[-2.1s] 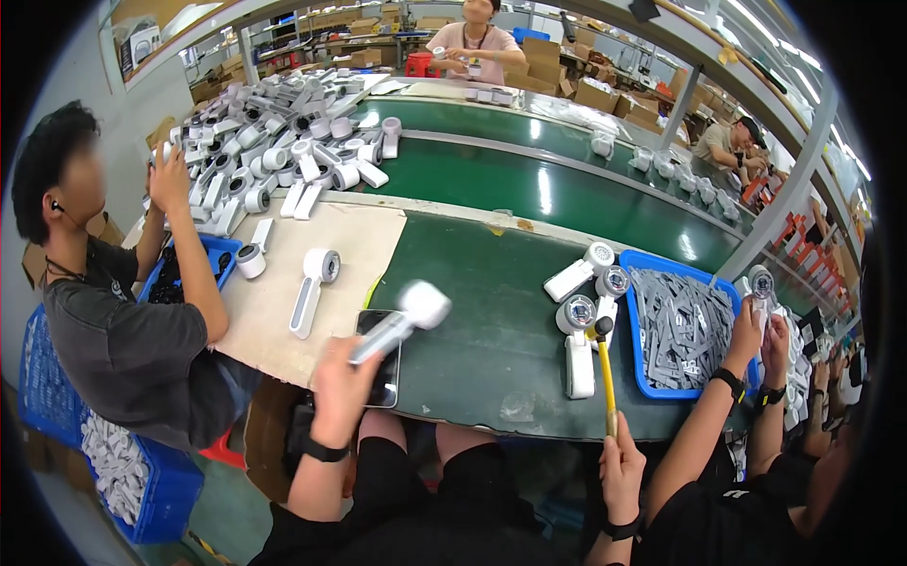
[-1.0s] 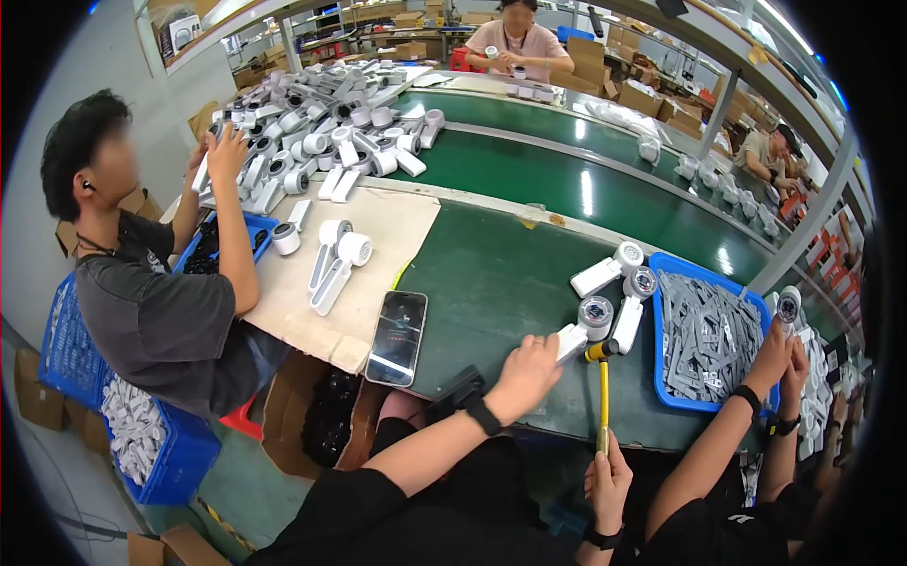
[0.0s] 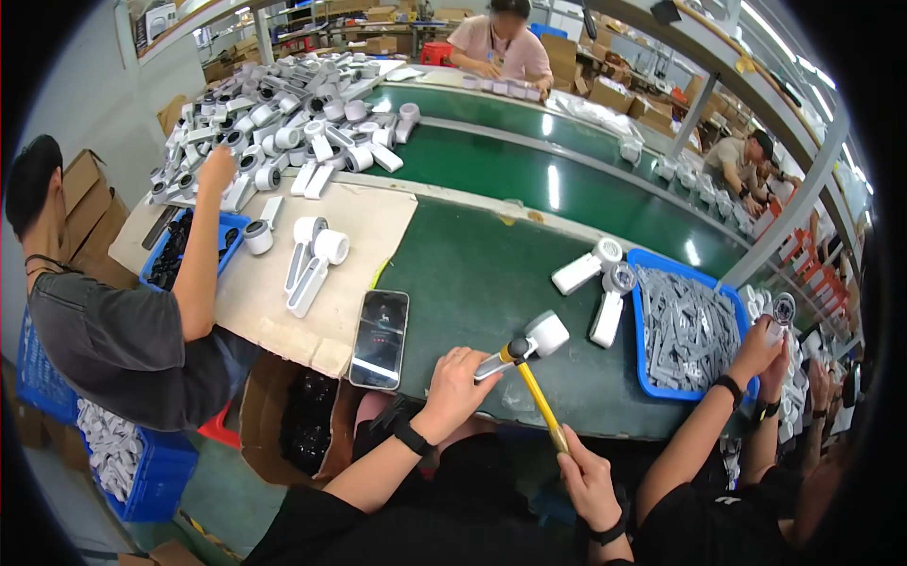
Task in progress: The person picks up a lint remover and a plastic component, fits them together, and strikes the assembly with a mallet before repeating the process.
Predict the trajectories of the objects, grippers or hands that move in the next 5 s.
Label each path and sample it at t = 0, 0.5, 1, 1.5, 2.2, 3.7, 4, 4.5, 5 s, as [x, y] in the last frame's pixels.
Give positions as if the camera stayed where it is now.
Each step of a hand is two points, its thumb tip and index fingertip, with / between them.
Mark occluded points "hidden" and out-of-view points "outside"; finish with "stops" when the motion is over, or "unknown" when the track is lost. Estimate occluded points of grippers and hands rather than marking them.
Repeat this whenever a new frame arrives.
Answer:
yellow-handled mallet: [539, 400] [519, 404] [544, 395] [536, 402] [564, 384] [539, 377] [530, 380] [496, 414] [539, 382]
white lint remover: [519, 350] [516, 348] [514, 351] [516, 353] [518, 352] [495, 349] stops
left hand: [498, 373]/[492, 359] [488, 379]/[477, 367] [491, 382]/[480, 368] [490, 380]/[478, 370] [487, 381]/[480, 367] [473, 376]/[466, 366] stops
right hand: [567, 456]/[568, 421] [557, 463]/[560, 427] [554, 463]/[557, 430] [555, 466]/[560, 431] [577, 448]/[583, 419] [565, 437]/[569, 403] [561, 439]/[565, 405] [534, 466]/[535, 432] [560, 444]/[563, 411]

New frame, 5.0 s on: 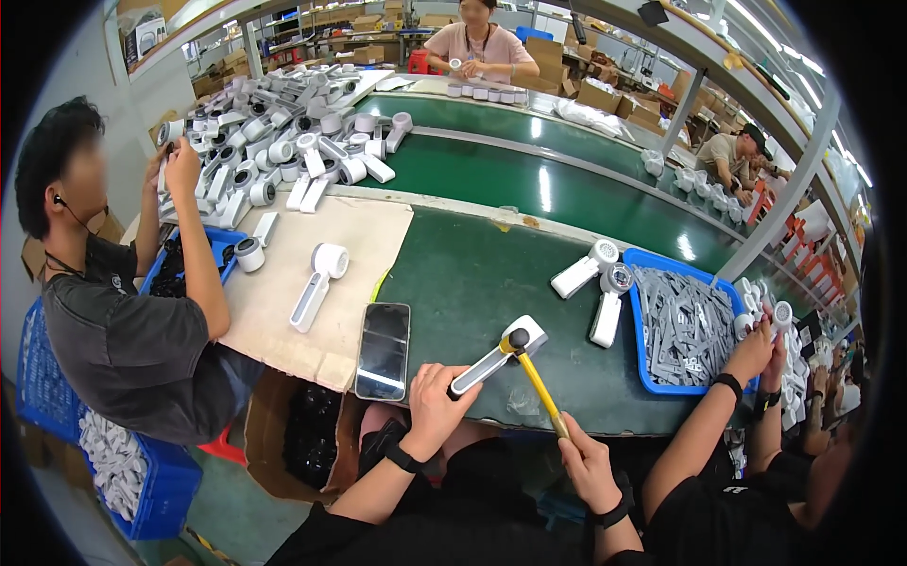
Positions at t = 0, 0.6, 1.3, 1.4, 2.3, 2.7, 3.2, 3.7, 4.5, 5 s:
yellow-handled mallet: [540, 388] [549, 378] [586, 390] [604, 389] [567, 386] [538, 394] [532, 397] [543, 395] [540, 394] [559, 383]
white lint remover: [496, 358] [472, 340] [318, 294] stops
white lint remover: hidden [576, 329] [576, 329] [576, 329] [509, 355] stops
left hand: [474, 387]/[467, 375] [428, 362]/[440, 332] [458, 335]/[453, 303] [550, 375]/[546, 338] [484, 378]/[475, 362] [485, 379]/[478, 364] stops
right hand: [564, 448]/[566, 415] [558, 441]/[561, 412] [581, 453]/[587, 425] [593, 454]/[599, 425] [570, 456]/[578, 422] [563, 452]/[565, 419] [564, 453]/[565, 420] [561, 463]/[561, 427] [568, 451]/[570, 419] [580, 440]/[586, 406]

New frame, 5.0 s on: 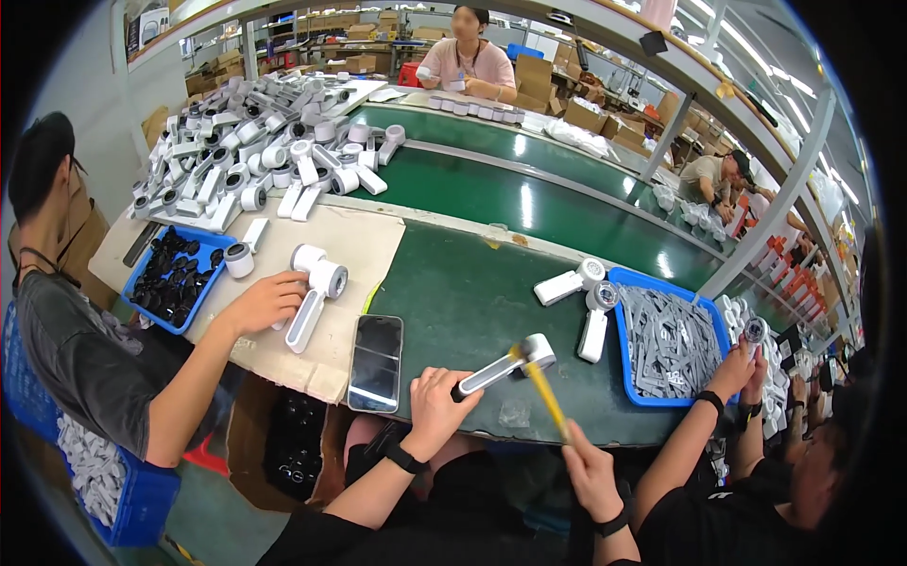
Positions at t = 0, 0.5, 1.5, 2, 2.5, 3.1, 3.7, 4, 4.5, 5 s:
yellow-handled mallet: [547, 396] [573, 388] [510, 414] [526, 410] [534, 400] [578, 389] [618, 399] [610, 421] [550, 408] [544, 411]
white lint remover: [503, 368] [502, 372] [488, 372] [488, 374] [493, 370] [308, 324] [304, 315] stops
white lint remover: [597, 320] [597, 320] [597, 320] [597, 320] [597, 320] [597, 320] [597, 320] [584, 314] [519, 373] [506, 377]
left hand: [477, 393]/[469, 382] [472, 386]/[471, 371] [463, 399]/[453, 387] [465, 397]/[455, 387] [466, 394]/[459, 381] [299, 354]/[288, 335] [567, 390]/[578, 367] [578, 369]/[580, 348] [488, 388]/[485, 371] [482, 396]/[476, 380]
right hand: [568, 450]/[573, 418] [577, 450]/[581, 420] [537, 474]/[539, 441] [550, 468]/[552, 435] [555, 454]/[561, 424] [574, 446]/[585, 418] [601, 457]/[612, 431] [597, 475]/[609, 449] [560, 469]/[569, 435] [559, 477]/[565, 443]

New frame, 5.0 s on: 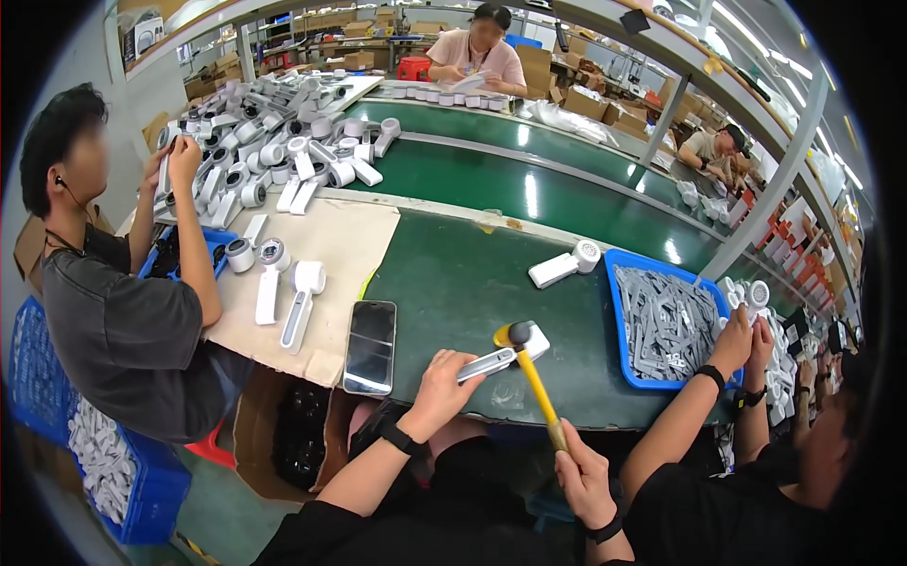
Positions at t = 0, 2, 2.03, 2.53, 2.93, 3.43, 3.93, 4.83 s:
yellow-handled mallet: [540, 391] [529, 405] [528, 406] [505, 410] [536, 401] [543, 392] [526, 382] [481, 411]
white lint remover: [502, 357] [499, 361] [500, 360] [503, 357] [498, 362] [502, 357] [465, 350] [471, 347]
left hand: [480, 377]/[474, 361] [479, 385]/[468, 372] [478, 385]/[468, 372] [476, 385]/[466, 372] [475, 385]/[465, 372] [475, 382]/[467, 363] [450, 376]/[441, 366] [454, 379]/[438, 373]
right hand: [556, 458]/[562, 423] [548, 466]/[550, 434] [551, 465]/[552, 432] [543, 466]/[543, 433] [559, 458]/[560, 426] [565, 447]/[566, 417] [552, 444]/[553, 409] [525, 462]/[522, 429]

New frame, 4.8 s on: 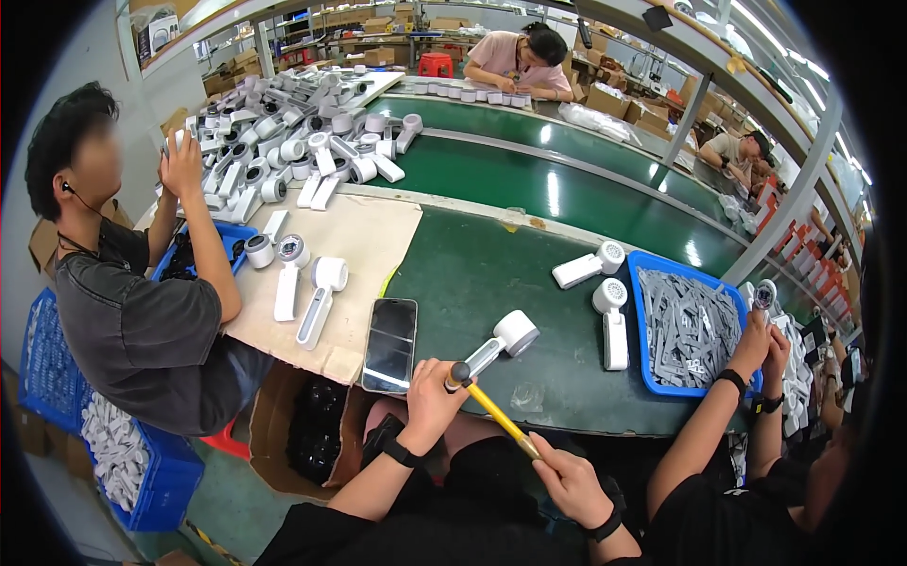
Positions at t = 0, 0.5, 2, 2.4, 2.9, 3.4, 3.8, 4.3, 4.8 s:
yellow-handled mallet: [497, 415] [537, 379] [612, 393] [556, 389] [544, 400] [558, 390] [523, 409] [525, 410] [542, 399]
white lint remover: [490, 350] [488, 354] [327, 294] stops
white lint remover: [614, 323] [614, 323] [583, 328] [532, 358] stops
left hand: [471, 381]/[456, 374] [470, 379]/[461, 369] [549, 354]/[547, 332] [500, 375]/[492, 360] [504, 375]/[497, 360] [500, 379]/[492, 364] stops
right hand: [539, 467]/[538, 434] [559, 437]/[560, 408] [599, 453]/[608, 426] [568, 459]/[579, 425] [570, 458]/[578, 425] [573, 459]/[577, 425] [559, 465]/[560, 433] [561, 468]/[562, 435] [564, 465]/[571, 430]

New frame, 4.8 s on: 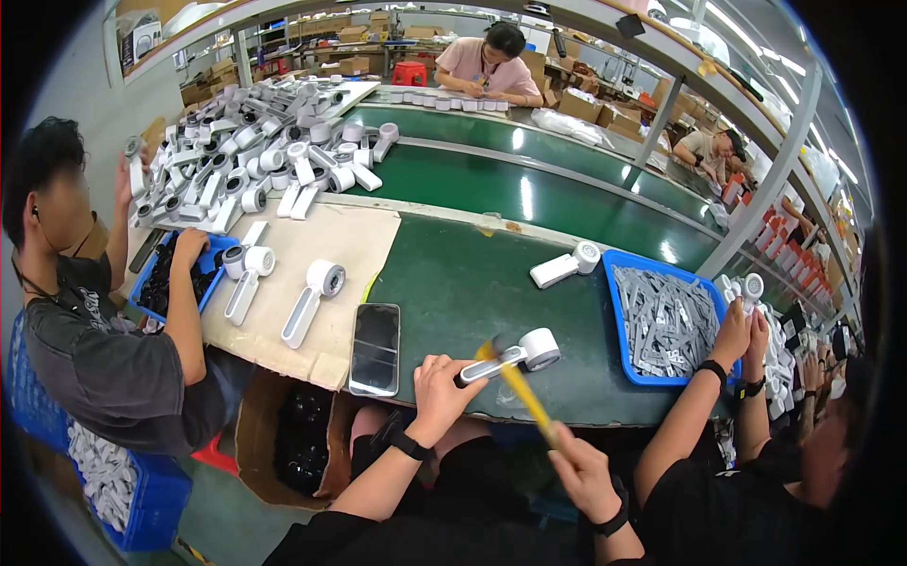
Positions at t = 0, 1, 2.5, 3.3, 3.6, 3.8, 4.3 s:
yellow-handled mallet: [526, 395] [558, 385] [491, 419] [517, 400] [508, 404] [539, 386] [536, 386]
white lint remover: [509, 359] [501, 365] [490, 358] [487, 361] [484, 360] [487, 362] [480, 357]
left hand: [481, 382]/[472, 367] [479, 381]/[472, 362] [464, 389]/[451, 377] [465, 388]/[456, 376] [464, 389]/[456, 377] [465, 388]/[456, 376] [455, 382]/[457, 354]
right hand: [552, 457]/[556, 423] [571, 445]/[576, 416] [531, 470]/[529, 438] [547, 457]/[549, 424] [542, 458]/[543, 424] [554, 452]/[559, 420] [554, 446]/[558, 415]

